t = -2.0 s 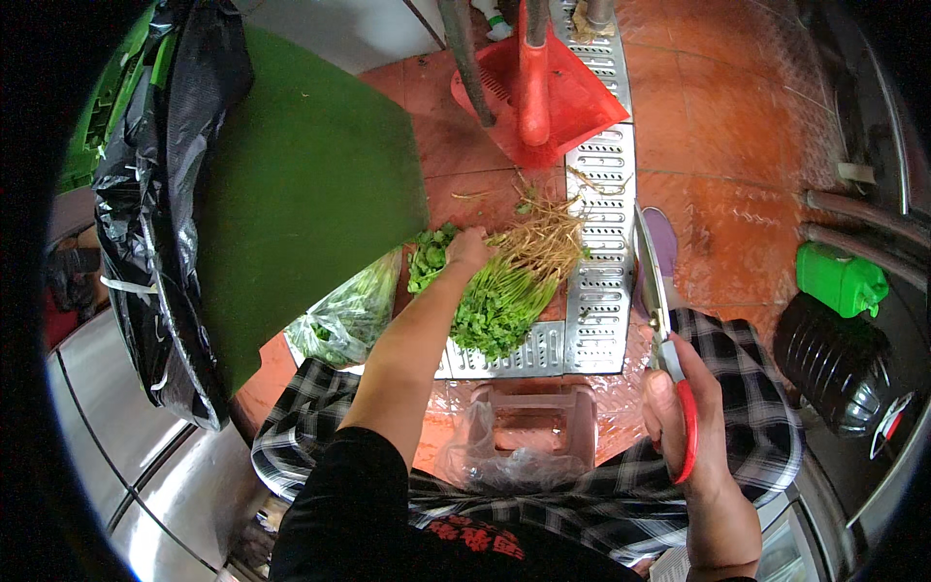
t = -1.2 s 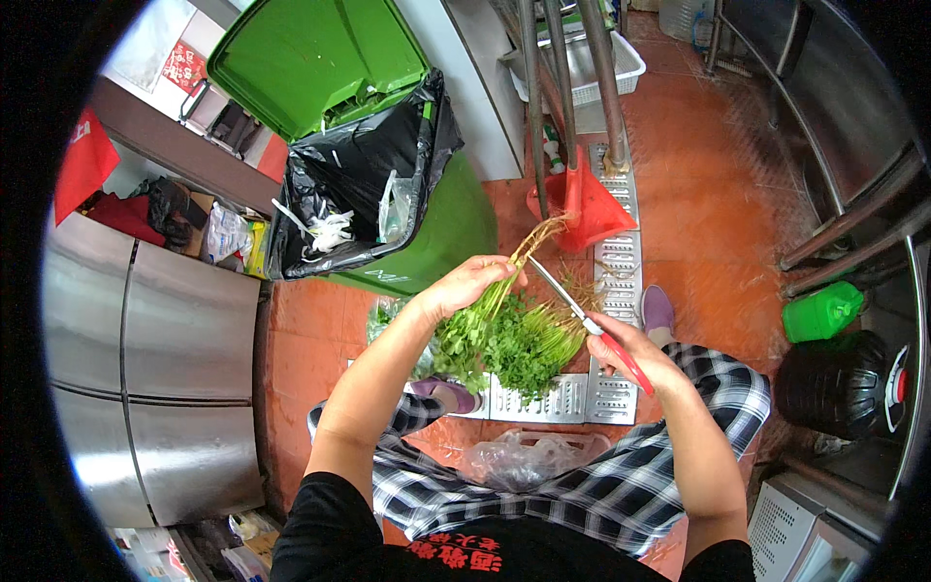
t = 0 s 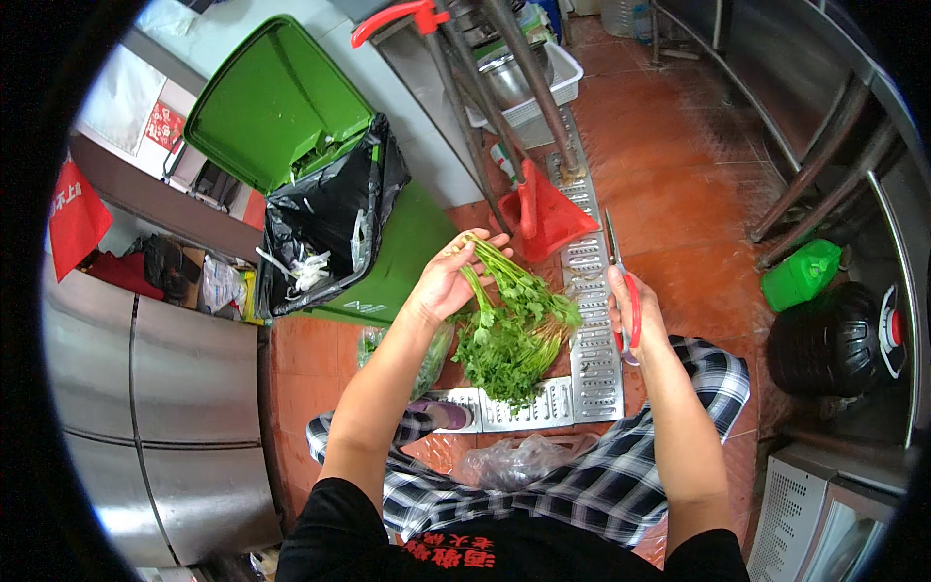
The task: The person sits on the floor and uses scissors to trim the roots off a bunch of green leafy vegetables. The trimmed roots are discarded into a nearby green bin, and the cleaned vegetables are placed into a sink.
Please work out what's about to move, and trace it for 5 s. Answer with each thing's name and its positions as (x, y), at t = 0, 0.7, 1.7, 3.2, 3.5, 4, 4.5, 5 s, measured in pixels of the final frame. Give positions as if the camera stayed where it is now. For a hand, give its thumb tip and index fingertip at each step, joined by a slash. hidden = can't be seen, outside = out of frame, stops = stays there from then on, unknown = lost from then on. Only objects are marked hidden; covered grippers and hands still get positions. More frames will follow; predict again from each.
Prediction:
red-handled scissors: (621, 282) (644, 276) (590, 281) (547, 299) (510, 338) stops
bunch of cilantro: (518, 287) (588, 236) hidden hidden hidden hidden hidden hidden
bunch of cilantro: hidden hidden hidden (482, 332) (428, 338) (434, 345) stops
left hand: (470, 240)/(487, 232) (484, 143)/(479, 117) unknown
right hand: (613, 268)/(609, 292) (633, 266)/(631, 269) (592, 265)/(598, 266) (529, 316)/(552, 298) (499, 353)/(518, 337) stops

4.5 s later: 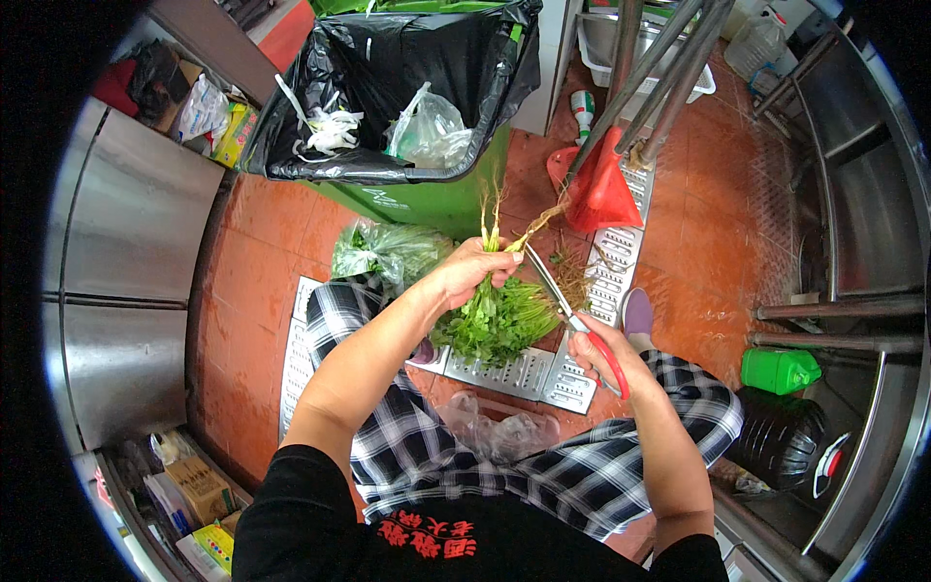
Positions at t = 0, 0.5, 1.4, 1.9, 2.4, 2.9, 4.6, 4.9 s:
bunch of cilantro: (486, 291) (486, 293) (487, 290) (477, 292) (474, 296) (464, 285) (470, 291) (468, 299)
left hand: (523, 257)/(517, 260) (525, 255)/(519, 259) (538, 268)/(532, 268) (534, 265)/(528, 268) (530, 281)/(521, 285) (521, 297)/(512, 286) (514, 322)/(524, 317) (521, 286)/(534, 263)
right hand: (574, 335)/(567, 321) (577, 337)/(573, 319) (577, 335)/(572, 317) (576, 334)/(588, 309) (567, 339)/(583, 306) (570, 344)/(582, 312) (568, 364)/(584, 317) (577, 293)/(594, 287)

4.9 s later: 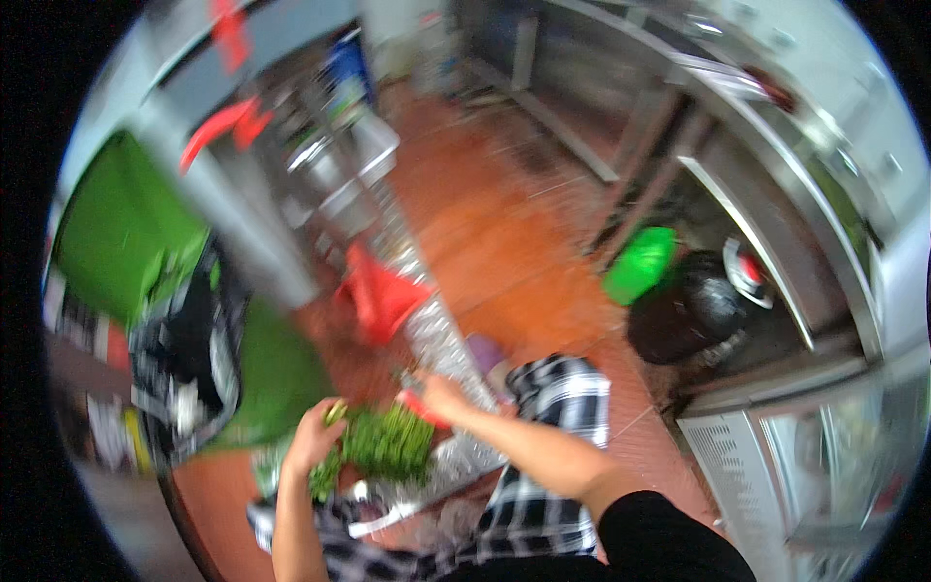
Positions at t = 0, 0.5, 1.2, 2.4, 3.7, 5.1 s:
red-handled scissors: (415, 400) (418, 374) (509, 322) (419, 358) (371, 370) (410, 388)
bunch of cilantro: (323, 458) (906, 183) hidden hidden hidden hidden
bunch of cilantro: hidden hidden (403, 432) (365, 425) (360, 440) (340, 438)
right hand: (400, 394)/(417, 375) (405, 363)/(416, 346) (484, 320)/(481, 318) (406, 376)/(419, 355) (363, 394)/(362, 360) (406, 410)/(407, 380)

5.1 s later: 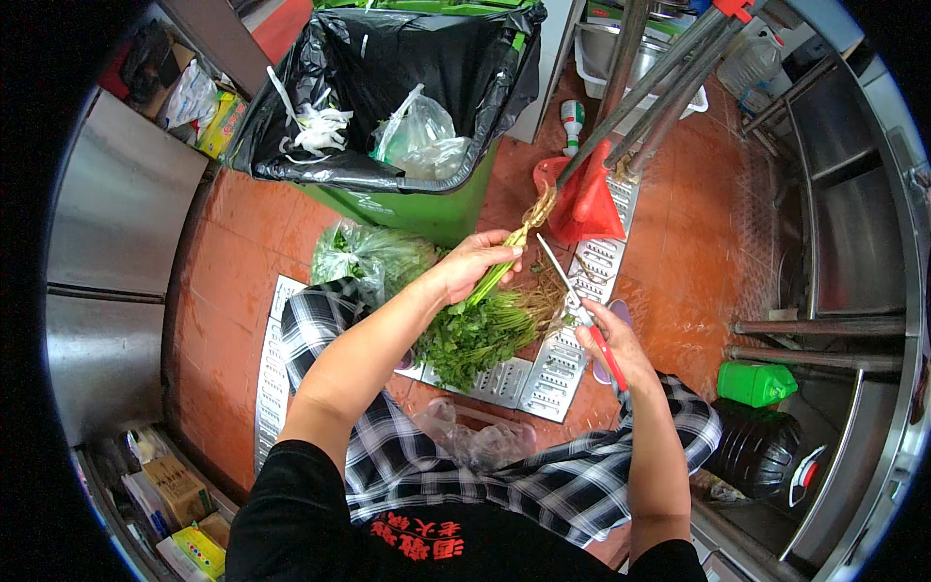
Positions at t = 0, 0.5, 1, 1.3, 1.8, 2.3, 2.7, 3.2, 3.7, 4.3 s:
red-handled scissors: (579, 311) (575, 317) (579, 311) (601, 309) (512, 348) (514, 375) stops
bunch of cilantro: (477, 298) (481, 305) (487, 305) (507, 304) (528, 300) (521, 291) (513, 311) (510, 326) (515, 329) (486, 340)
left hand: (519, 249)/(523, 251) (535, 262)/(538, 264) (536, 260)/(542, 260) (508, 227)/(521, 224) (471, 217)/(488, 213) (470, 221)/(490, 212) (479, 230)/(492, 222) (521, 238)/(529, 232) (518, 237)/(524, 238) (527, 304)/(541, 290)
right hand: (573, 332)/(582, 302) (565, 334)/(576, 306) (568, 328)/(582, 302) (590, 320)/(610, 305) (521, 337)/(528, 325) (542, 317)/(554, 291) (577, 284)/(573, 288) (546, 312)/(560, 297) (543, 321)/(551, 315) (639, 211)/(643, 210)

